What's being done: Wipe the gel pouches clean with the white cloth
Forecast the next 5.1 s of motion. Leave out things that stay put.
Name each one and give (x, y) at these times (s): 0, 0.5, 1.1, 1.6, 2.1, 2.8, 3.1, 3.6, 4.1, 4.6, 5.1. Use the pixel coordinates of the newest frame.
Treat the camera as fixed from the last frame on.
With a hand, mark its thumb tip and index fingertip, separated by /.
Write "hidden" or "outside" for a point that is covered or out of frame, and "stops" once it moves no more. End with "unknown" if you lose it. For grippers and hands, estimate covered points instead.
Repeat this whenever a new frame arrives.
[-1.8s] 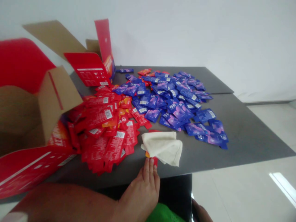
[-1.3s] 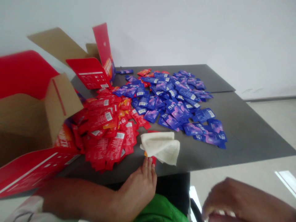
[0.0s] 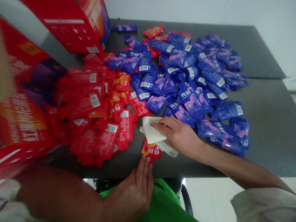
white cloth: (156, 134) (155, 136) (156, 131) (156, 130) (157, 128) (150, 152) (157, 128) (153, 141) (153, 149) (165, 135) (177, 132)
red gel pouch: (152, 146) (152, 148) (152, 145) (153, 145) (153, 144) (156, 131) (153, 145) (151, 154) (156, 132) (153, 144) (156, 134)
left hand: (149, 185)/(153, 166) (147, 185)/(152, 167) (147, 184)/(152, 167) (146, 184)/(152, 166) (146, 184)/(152, 167) (144, 182)/(149, 167) (145, 183)/(151, 167) (147, 182)/(152, 166) (146, 182)/(150, 167) (148, 174)/(151, 164) (164, 156)/(158, 139)
right hand: (161, 133)/(152, 127) (159, 134)/(151, 128) (159, 131)/(152, 124) (160, 131)/(153, 123) (161, 129)/(154, 122) (156, 150)/(147, 143) (160, 128)/(154, 122) (156, 139)/(148, 134) (155, 147)/(147, 142) (173, 135)/(164, 124) (184, 132)/(176, 120)

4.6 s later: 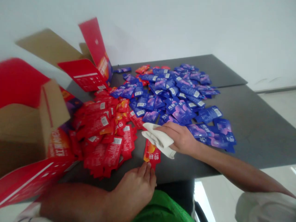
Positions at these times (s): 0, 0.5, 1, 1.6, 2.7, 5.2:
white cloth: (159, 139) (167, 136) (168, 135) (171, 132) (169, 135) (160, 152)
red gel pouch: (153, 150) (154, 141) (152, 138) (108, 117) hidden hidden
left hand: (151, 180)/(153, 170) (163, 160)/(156, 145) (145, 149)/(147, 147) (101, 113)/(102, 121) (103, 114)/(104, 116) unknown
right hand: (164, 137)/(155, 129) (172, 133)/(163, 125) (172, 132)/(164, 124) (175, 128)/(167, 121) (173, 131)/(164, 125) (165, 159)/(165, 153)

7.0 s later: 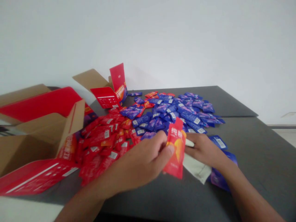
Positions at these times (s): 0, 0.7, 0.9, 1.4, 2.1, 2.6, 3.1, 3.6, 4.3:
white cloth: (194, 163) (179, 149) (174, 153) (144, 183) (145, 190) (148, 184) (148, 187) (148, 187) (154, 164)
red gel pouch: (175, 150) (149, 177) (151, 175) (151, 162) (150, 165) (150, 163) (150, 164) (150, 164) (146, 178)
left hand: (171, 145)/(165, 154) (146, 178)/(143, 187) (141, 179)/(141, 174) (151, 219)/(153, 205) stops
right hand: (178, 144)/(182, 148) (180, 143)/(175, 135) (176, 149)/(170, 141) (149, 184)/(141, 176) (147, 183)/(141, 176) (150, 183)/(143, 175) (150, 182)/(142, 176) (149, 183)/(143, 175) (156, 164)/(149, 156)

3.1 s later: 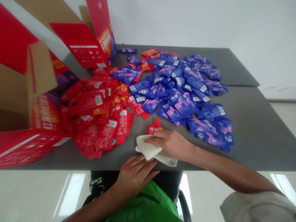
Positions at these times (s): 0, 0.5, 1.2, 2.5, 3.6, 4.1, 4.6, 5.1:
white cloth: (153, 150) (153, 150) (157, 131) (150, 157) (161, 131) (172, 132) (175, 127) (166, 132)
red gel pouch: (153, 131) (153, 131) (150, 143) (152, 137) (151, 143) (154, 137) (113, 113) hidden
left hand: (157, 170)/(156, 163) (157, 170)/(156, 163) (157, 170)/(157, 162) (158, 170)/(155, 165) (153, 161)/(155, 155) (157, 142)/(154, 132) (110, 106)/(104, 102) (96, 99)/(90, 95)
right hand: (154, 146)/(146, 142) (153, 146)/(147, 141) (159, 131)/(152, 124) (153, 151)/(145, 145) (166, 129)/(159, 118) (178, 127)/(170, 120) (178, 122)/(172, 115) (172, 128)/(164, 121)

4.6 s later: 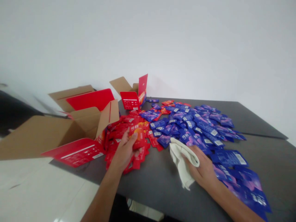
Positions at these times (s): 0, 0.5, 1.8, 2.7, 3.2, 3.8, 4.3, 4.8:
white cloth: (183, 161) (176, 165) (173, 179) (162, 181) (159, 177) (181, 187) (196, 187) (183, 161)
red gel pouch: hidden hidden hidden hidden hidden (170, 107) (172, 180) (165, 177)
left hand: (139, 134)/(135, 131) (130, 129)/(128, 126) (141, 157)/(138, 174) unknown
right hand: (186, 157)/(181, 150) (181, 162)/(174, 154) (175, 175)/(166, 167) (166, 187)/(165, 182) (165, 183)/(166, 181) (176, 181)/(177, 178) (180, 164)/(178, 162) (182, 150)/(180, 147)

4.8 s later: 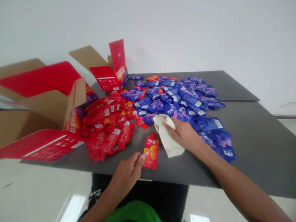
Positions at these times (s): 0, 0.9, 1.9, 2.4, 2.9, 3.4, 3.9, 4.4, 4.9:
white cloth: (167, 135) (155, 147) (156, 154) (155, 159) (155, 163) (154, 166) (154, 171) (153, 167) (156, 154)
red gel pouch: (151, 152) (155, 158) (152, 158) (153, 144) (153, 145) (153, 147) (153, 150) (153, 148) (151, 157)
left hand: (144, 156)/(143, 167) (158, 183)/(160, 172) (155, 181)/(158, 172) (154, 181)/(156, 174) (154, 181)/(154, 176) (153, 180)/(154, 178) (153, 180)/(153, 180) (153, 181)/(153, 179) (151, 182)/(155, 176)
right hand: (166, 125)/(165, 122) (156, 145)/(149, 140) (157, 152)/(149, 145) (157, 156)/(149, 149) (157, 160)/(148, 152) (157, 164)/(149, 155) (158, 169)/(149, 160) (159, 166)/(149, 156) (161, 153)/(151, 143)

